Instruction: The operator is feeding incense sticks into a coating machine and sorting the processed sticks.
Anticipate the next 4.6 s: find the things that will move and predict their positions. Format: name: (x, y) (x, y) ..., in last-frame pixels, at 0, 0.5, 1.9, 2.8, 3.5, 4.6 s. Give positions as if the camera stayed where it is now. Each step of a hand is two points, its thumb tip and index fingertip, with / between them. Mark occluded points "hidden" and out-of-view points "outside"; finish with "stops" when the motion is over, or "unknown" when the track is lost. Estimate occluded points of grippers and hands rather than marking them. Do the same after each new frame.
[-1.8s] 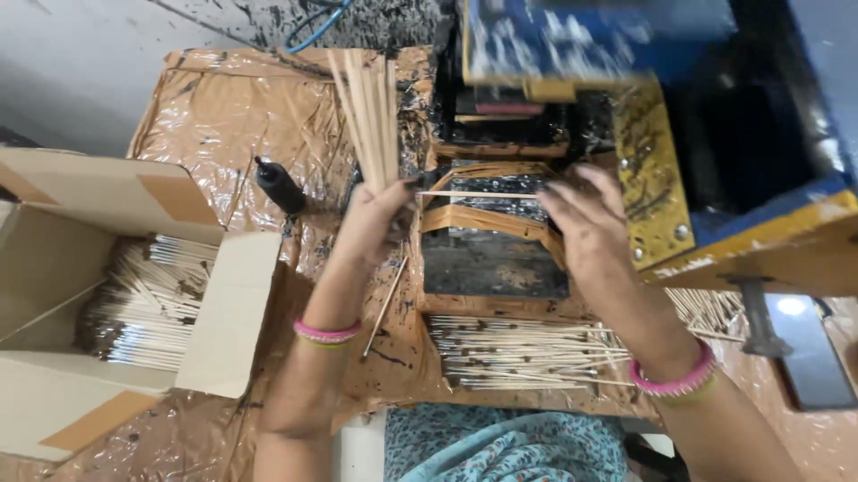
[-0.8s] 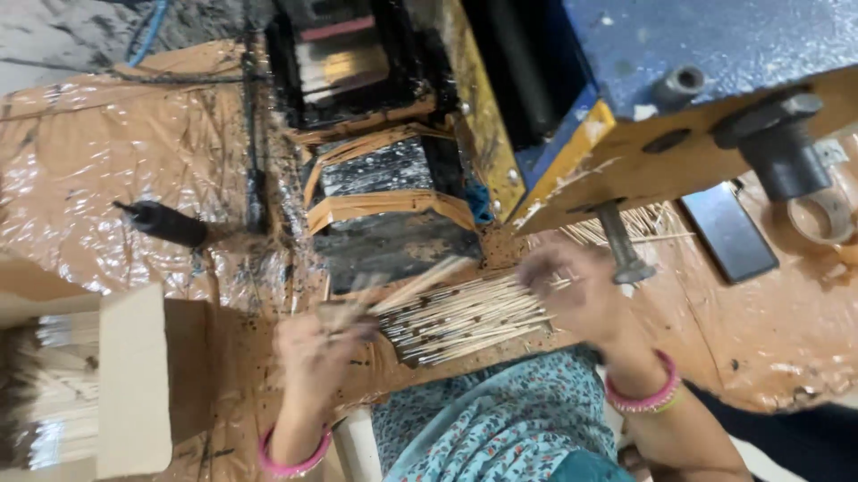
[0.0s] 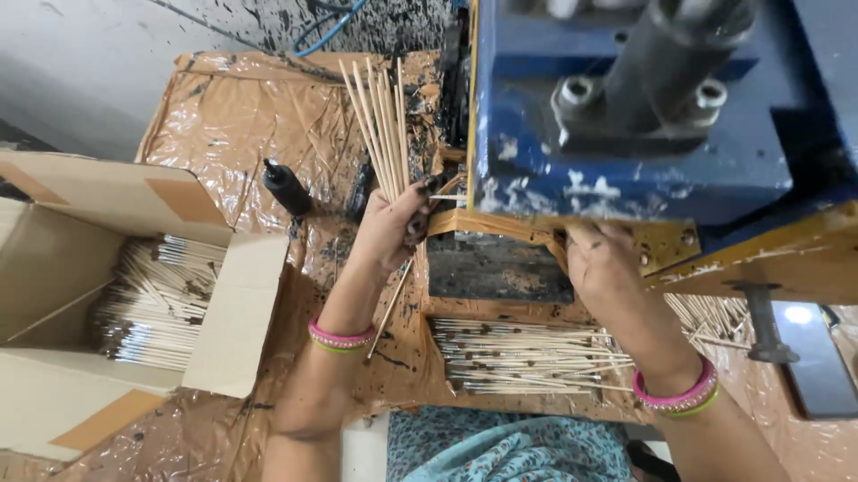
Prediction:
bundle of wooden sticks: (383, 141) (338, 267) (347, 158) (332, 147) (369, 205) (383, 125)
thin wooden stick: hidden hidden hidden (455, 204) (523, 217) hidden
left hand: (422, 181)/(418, 203) (345, 285)/(353, 272) (389, 207)/(399, 212) (382, 198)/(385, 215) (383, 231)/(392, 224) (419, 176)/(416, 197)
right hand: (572, 231)/(557, 210) (700, 308)/(705, 298) (585, 248)/(576, 231) (537, 221)/(519, 206) (618, 251)/(613, 234) (570, 232)/(567, 229)

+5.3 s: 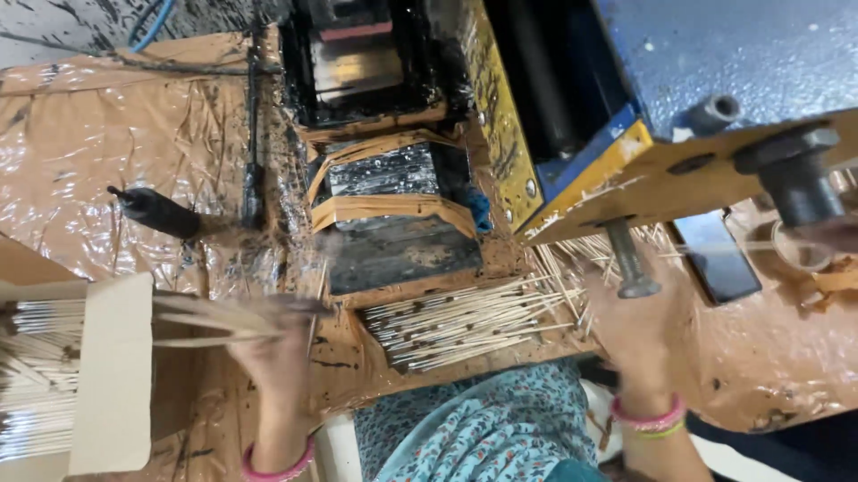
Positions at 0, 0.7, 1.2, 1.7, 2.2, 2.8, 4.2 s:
bundle of wooden sticks: (228, 321) (250, 103) (258, 193) (411, 332) (239, 109) (280, 234) (284, 84)
thin wooden stick: hidden (382, 159) (412, 188) hidden hidden hidden hidden
thin wooden stick: hidden hidden hidden (457, 288) (380, 159) (462, 177) hidden
left hand: (305, 306)/(305, 307) (311, 159)/(314, 175) (297, 222)/(305, 213) (376, 308)/(377, 311) (308, 164)/(310, 177) (287, 244)/(293, 234) (318, 143)/(335, 158)
right hand: (586, 272)/(595, 237) (470, 171)/(447, 150) (515, 204)/(501, 185) (488, 292)/(484, 247) (459, 161)/(427, 148) (567, 208)/(560, 188) (490, 164)/(471, 152)

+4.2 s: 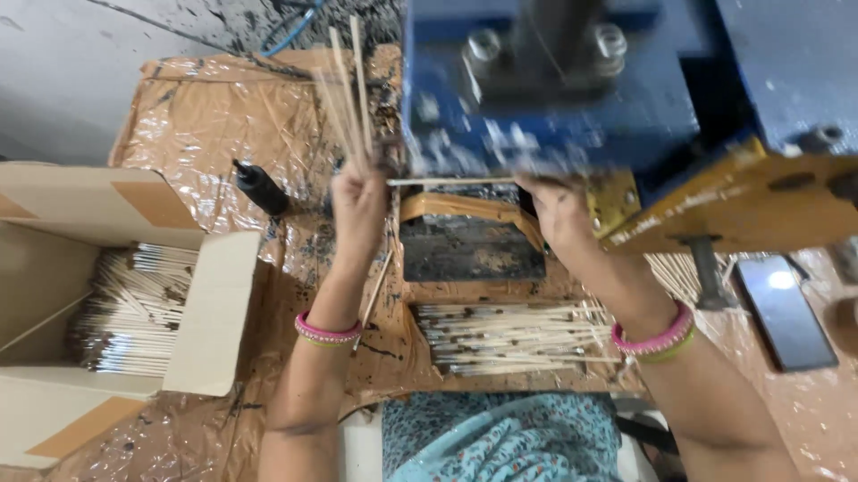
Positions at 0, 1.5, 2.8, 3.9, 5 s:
bundle of wooden sticks: (349, 107) (274, 276) (297, 152) (287, 146) (386, 274)
left hand: (373, 162)/(387, 177) (280, 282)/(282, 270) (358, 184)/(367, 188) (342, 199)/(353, 213) (366, 298)/(354, 320)
right hand: (536, 193)/(519, 181) (532, 249)/(514, 228) (523, 216)/(517, 186) (494, 210)/(476, 195) (606, 297)/(632, 275)

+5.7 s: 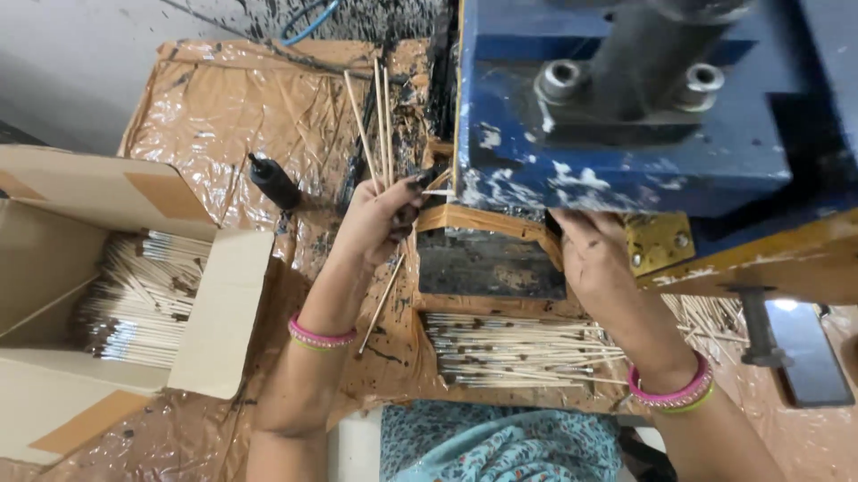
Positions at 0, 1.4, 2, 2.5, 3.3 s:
bundle of wooden sticks: (377, 134) (385, 135) (347, 193) (491, 327) (385, 151)
thin wooden stick: hidden (481, 192) (536, 227) hidden hidden
thin wooden stick: hidden hidden hidden (541, 332) (439, 193)
left hand: (412, 183)/(412, 199) (410, 179)/(413, 197) (368, 232)/(381, 217) (462, 339)/(448, 351) (408, 186)/(413, 202)
right hand: (570, 231)/(551, 213) (561, 211)/(537, 188) (631, 275)/(629, 258) (570, 342)/(564, 314) (562, 226)/(559, 226)

